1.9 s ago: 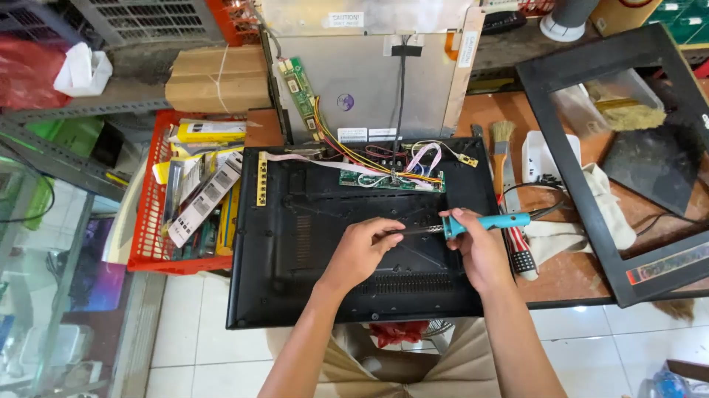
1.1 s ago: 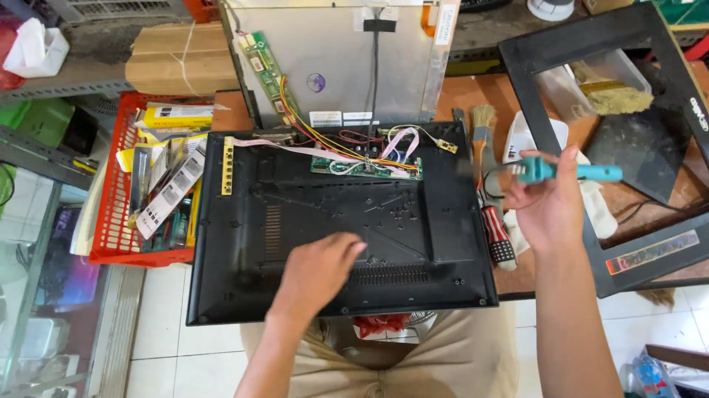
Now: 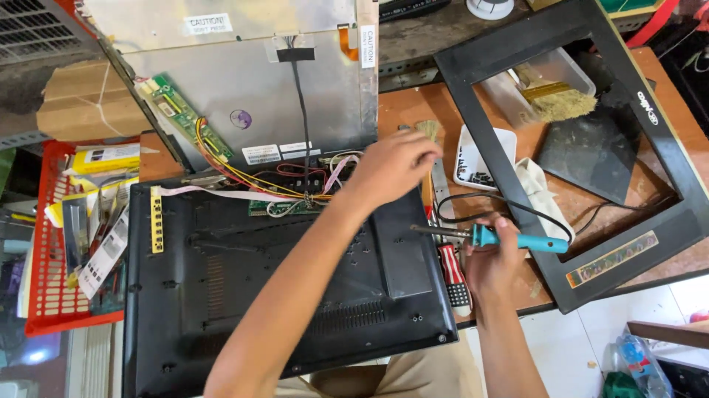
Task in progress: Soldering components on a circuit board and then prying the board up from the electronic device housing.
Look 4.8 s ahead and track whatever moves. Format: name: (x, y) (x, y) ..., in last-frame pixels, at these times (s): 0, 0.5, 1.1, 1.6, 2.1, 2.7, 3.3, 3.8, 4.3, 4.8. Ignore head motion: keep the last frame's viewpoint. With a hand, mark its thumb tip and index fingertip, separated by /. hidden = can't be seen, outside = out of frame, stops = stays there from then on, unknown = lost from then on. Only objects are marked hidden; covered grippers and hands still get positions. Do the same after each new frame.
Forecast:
teal soldering iron: (491, 237) (483, 236) (482, 236) (479, 234) (477, 232) (429, 204) (384, 210) (377, 208) (355, 227) (372, 202)
green main circuit board with cables: (297, 206) (297, 206) (297, 206) (297, 206) (297, 206) (300, 207) (302, 207) (298, 210) (283, 230) (286, 214)
left hand: (433, 154)/(435, 162) (465, 176)/(464, 176) (478, 174)/(473, 172) (459, 163)/(464, 159) (247, 212)/(265, 207) (225, 205)/(233, 198) (230, 214)/(238, 201) (216, 221)/(223, 206) (184, 224)/(186, 213) (207, 220)/(208, 206)
right hand: (498, 221)/(484, 226) (487, 216)/(481, 228) (487, 215)/(479, 227) (487, 214)/(473, 223) (482, 212)/(471, 220) (423, 172)/(417, 189) (353, 213)/(358, 193) (346, 213)/(353, 201) (324, 235)/(328, 228) (345, 204)/(349, 197)

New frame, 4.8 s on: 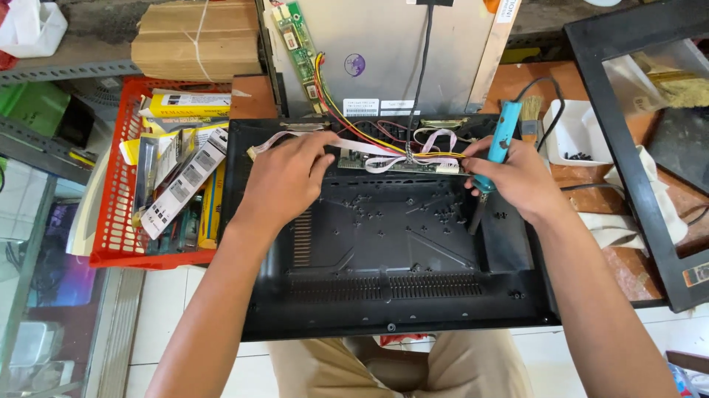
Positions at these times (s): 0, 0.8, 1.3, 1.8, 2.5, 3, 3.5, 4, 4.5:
teal soldering iron: (493, 164) (569, 202) (552, 221) (558, 223) (541, 182) (535, 169) (542, 165) (532, 185) (554, 218)
green main circuit board with cables: (401, 165) (405, 173) (405, 173) (405, 173) (407, 172) (415, 165) (416, 168) (418, 182) (415, 183)
left hand: (331, 155)/(335, 141) (347, 260)/(345, 237) (345, 251)/(351, 238) (346, 247)/(354, 238) (358, 188)/(359, 168) (358, 163)/(367, 143) (367, 156)/(372, 151) (369, 176)/(369, 176) (361, 178)/(367, 176)
right hand: (463, 163)/(464, 158) (554, 173)/(550, 180) (534, 192)/(526, 198) (537, 195)/(530, 202) (550, 158)/(515, 170) (535, 145)/(501, 161) (550, 136)/(513, 154) (536, 160)/(507, 173) (560, 198)/(536, 201)

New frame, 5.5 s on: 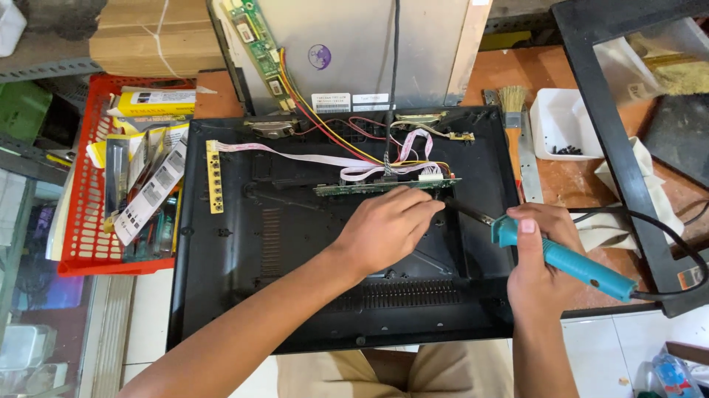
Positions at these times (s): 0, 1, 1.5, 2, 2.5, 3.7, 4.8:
teal soldering iron: (526, 239) (513, 236) (543, 234) (543, 225) (523, 219) (548, 226) (544, 215)
left hand: (427, 212)/(440, 206) (432, 207)/(439, 201) (413, 231)/(431, 219) outside outside unknown
right hand: (530, 219)/(512, 222) (510, 216)/(502, 209) (553, 201)/(523, 223) (544, 188)/(520, 214) (518, 185)/(499, 210) (556, 191)/(520, 215) (568, 187)/(528, 208)

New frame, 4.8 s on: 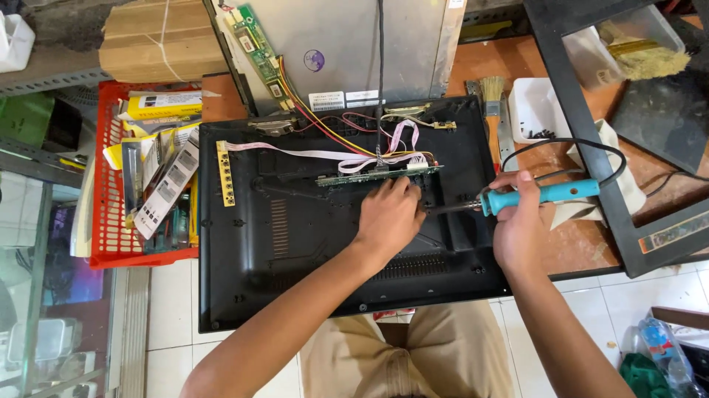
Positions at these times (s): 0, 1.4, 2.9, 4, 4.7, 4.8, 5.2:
teal soldering iron: (510, 200) (494, 227) (478, 230) (479, 229) (473, 227) (473, 228) (481, 227)
left hand: (419, 207)/(414, 200) (407, 192)/(413, 192) (412, 183)/(425, 180) (417, 190)/(426, 188) (417, 188)/(426, 185) stops
right hand: (529, 175)/(497, 194) (481, 212)/(478, 202) (466, 219)/(476, 211) (466, 217)/(474, 208) (461, 218)/(468, 207) (461, 218)/(467, 208) (469, 218)/(481, 206)

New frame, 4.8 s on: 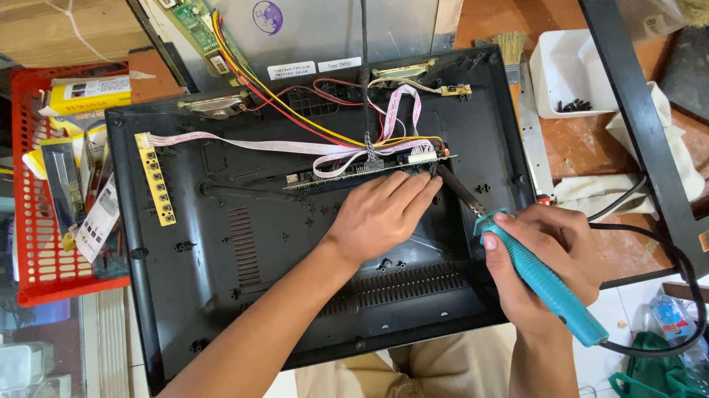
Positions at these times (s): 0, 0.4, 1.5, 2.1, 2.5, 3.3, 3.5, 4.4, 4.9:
teal soldering iron: (512, 244) (521, 242) (544, 224) (549, 219) (566, 199) (479, 149) (478, 147) (470, 150) (479, 121)
green main circuit board with cables: (371, 170) (371, 172) (399, 164) (376, 164) (367, 169) (355, 174) (353, 177) (353, 172) (353, 162)
left hand: (423, 186)/(435, 181) (417, 181)/(432, 177) (390, 181)/(403, 180) (348, 160)/(354, 168) (347, 157)/(353, 162) (267, 186)/(273, 186) (263, 190)/(272, 194) (297, 176)/(295, 177) (271, 161)/(282, 148)
right hand: (492, 230)/(501, 216) (502, 229)/(518, 211) (523, 208)/(535, 191) (524, 206)/(536, 188) (564, 181)/(559, 175) (440, 156)/(438, 163) (438, 154)/(439, 159) (431, 154)/(435, 165) (437, 117)/(439, 127)

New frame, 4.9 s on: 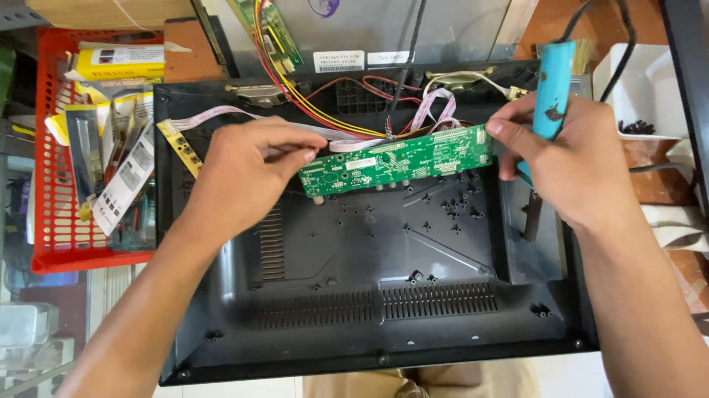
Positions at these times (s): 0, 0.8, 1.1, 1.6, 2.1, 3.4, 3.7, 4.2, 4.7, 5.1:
teal soldering iron: (544, 133) (529, 113) (533, 119) (542, 92) (527, 108) (642, 170) (604, 179) (613, 193) (623, 198) (622, 211)
green main circuit board with cables: (397, 161) (381, 134) (380, 137) (386, 94) (378, 126) (399, 127) (396, 129) (375, 124) (380, 126) (381, 128)
left hand: (311, 152)/(324, 140) (307, 116)/(309, 95) (312, 100)/(316, 88) (327, 45)/(329, 33) (314, 92)/(318, 88) (444, 109)/(455, 110) (444, 110)/(455, 113) (474, 108)/(485, 111) (447, 119)/(473, 120) (451, 118)/(469, 125)
right hand: (495, 123)/(495, 134) (478, 109)/(480, 114) (479, 112)/(481, 118) (495, 78)/(493, 84) (478, 107)/(480, 116) outside/(635, 118) (594, 153)/(586, 137) (601, 159)/(584, 144) (614, 168)/(601, 153) (608, 182)/(600, 159)

